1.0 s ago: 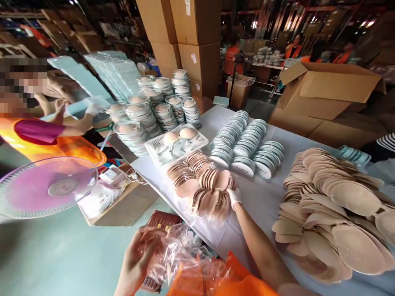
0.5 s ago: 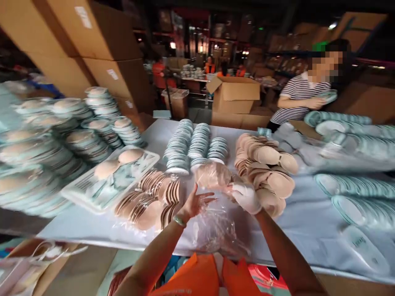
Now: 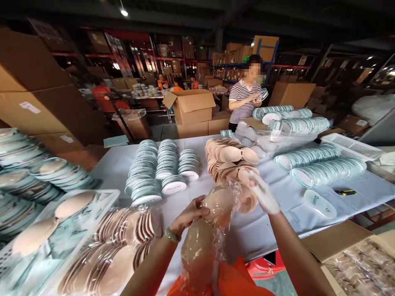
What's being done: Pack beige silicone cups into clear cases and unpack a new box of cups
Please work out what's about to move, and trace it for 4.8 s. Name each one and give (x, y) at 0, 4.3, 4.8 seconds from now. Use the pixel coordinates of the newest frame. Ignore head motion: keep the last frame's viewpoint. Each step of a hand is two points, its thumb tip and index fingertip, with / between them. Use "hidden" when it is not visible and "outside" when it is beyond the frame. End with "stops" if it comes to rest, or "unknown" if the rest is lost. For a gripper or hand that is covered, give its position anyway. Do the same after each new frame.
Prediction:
pair of beige silicone cups in clear bag: hidden (144, 233) (170, 227)
left hand: (212, 211)/(215, 200) outside (92, 292)/(96, 279)
right hand: (238, 187)/(233, 182) (167, 184)/(166, 179) unknown

